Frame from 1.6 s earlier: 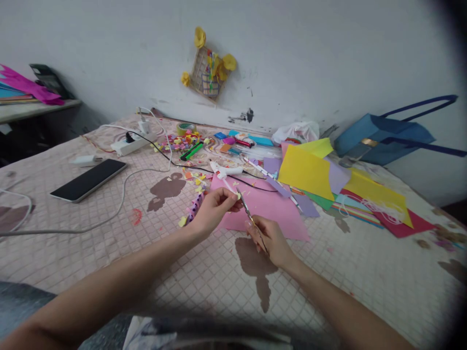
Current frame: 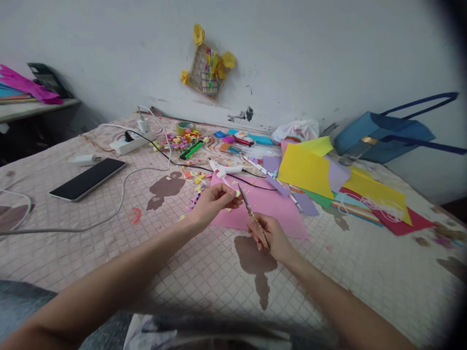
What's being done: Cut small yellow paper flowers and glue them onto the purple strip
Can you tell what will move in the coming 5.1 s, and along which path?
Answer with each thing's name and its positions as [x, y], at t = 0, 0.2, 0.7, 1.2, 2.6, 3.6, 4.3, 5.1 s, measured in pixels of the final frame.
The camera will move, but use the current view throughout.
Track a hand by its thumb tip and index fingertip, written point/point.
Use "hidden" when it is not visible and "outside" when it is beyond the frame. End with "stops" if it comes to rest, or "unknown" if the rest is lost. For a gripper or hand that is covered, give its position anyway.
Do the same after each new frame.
gold-handled scissors: [252, 215] [257, 208] [259, 205] [261, 205] [251, 217] stops
small yellow paper piece: [237, 193] [241, 200] [246, 220] [247, 216] [238, 195] stops
left hand: [239, 192]/[235, 197] [243, 198]/[239, 204] [249, 221]/[243, 224] [249, 215]/[245, 218] [237, 194]/[236, 199] stops
right hand: [248, 217]/[252, 232] [253, 211]/[249, 226] [251, 216]/[255, 225] [252, 215]/[253, 220] [245, 220]/[251, 234] stops

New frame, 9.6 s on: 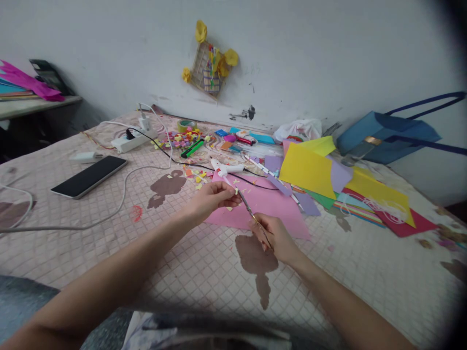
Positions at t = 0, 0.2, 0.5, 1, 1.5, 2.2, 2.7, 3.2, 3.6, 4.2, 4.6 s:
gold-handled scissors: [253, 217] [253, 217] [255, 217] [255, 217] [255, 218] [255, 218] [255, 217] [255, 216] [255, 216] [263, 204] [265, 203]
small yellow paper piece: [236, 192] [236, 192] [235, 193] [235, 194] [234, 193] [232, 193] [232, 193] [235, 193] [234, 193] [248, 211] [248, 215]
left hand: [237, 191]/[235, 195] [236, 193]/[234, 196] [235, 194]/[233, 197] [236, 194]/[232, 197] [235, 194]/[233, 196] [234, 193]/[230, 194] [234, 193]/[231, 195] [236, 192]/[233, 197] [235, 192]/[233, 196] [249, 209]/[246, 213] [250, 214]/[246, 216]
right hand: [248, 220]/[257, 235] [249, 220]/[256, 235] [252, 220]/[255, 236] [250, 220]/[258, 236] [250, 221]/[258, 235] [250, 224]/[261, 236] [253, 221]/[255, 237] [249, 222]/[256, 235] [250, 220]/[257, 235] [251, 214]/[250, 215] [253, 213]/[255, 218]

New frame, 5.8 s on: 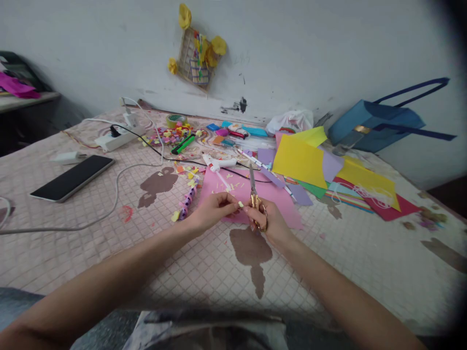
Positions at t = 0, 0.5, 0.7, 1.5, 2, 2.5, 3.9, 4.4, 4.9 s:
gold-handled scissors: [255, 196] [254, 196] [251, 198] [241, 211] stops
small yellow paper piece: [241, 204] [240, 206] [237, 196] [227, 185] stops
left hand: [242, 206]/[239, 207] [242, 206]/[237, 208] [237, 195]/[233, 199] [228, 185]/[225, 190] stops
right hand: [245, 208]/[246, 213] [244, 206]/[248, 213] [249, 201]/[245, 216] [235, 214]/[242, 227] stops

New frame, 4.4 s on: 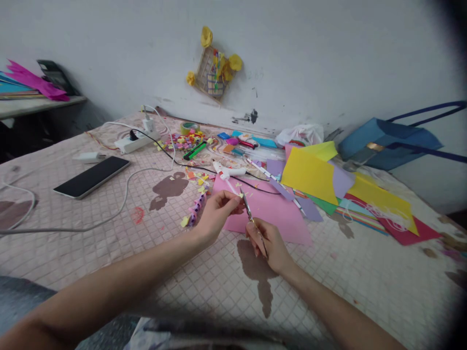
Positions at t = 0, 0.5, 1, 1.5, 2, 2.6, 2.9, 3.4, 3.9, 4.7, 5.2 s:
gold-handled scissors: [252, 221] [252, 221] [252, 221] [262, 212] [263, 213] [267, 206] [270, 204] [267, 206] [268, 207] [261, 216] [257, 220]
small yellow paper piece: [242, 195] [241, 196] [239, 195] hidden hidden hidden hidden hidden hidden [229, 217] [229, 217]
small yellow paper piece: hidden hidden hidden hidden [236, 206] [247, 212] [256, 211] [255, 214] [254, 217] [249, 194] [247, 192]
left hand: [241, 198]/[239, 201] [240, 197]/[238, 201] [239, 195]/[237, 199] [229, 216]/[231, 220] [232, 212]/[236, 214] [249, 210]/[247, 209] [255, 210]/[259, 203] [254, 212]/[255, 209] [256, 217]/[252, 219] [250, 195]/[245, 198] [249, 193]/[245, 198]
right hand: [247, 223]/[249, 239] [247, 223]/[251, 239] [248, 223]/[252, 239] [257, 215]/[259, 228] [258, 213]/[258, 227] [255, 215]/[256, 219] [260, 212]/[259, 216] [257, 217]/[258, 220] [258, 217]/[258, 223] [257, 216]/[254, 230] [251, 220]/[255, 236]

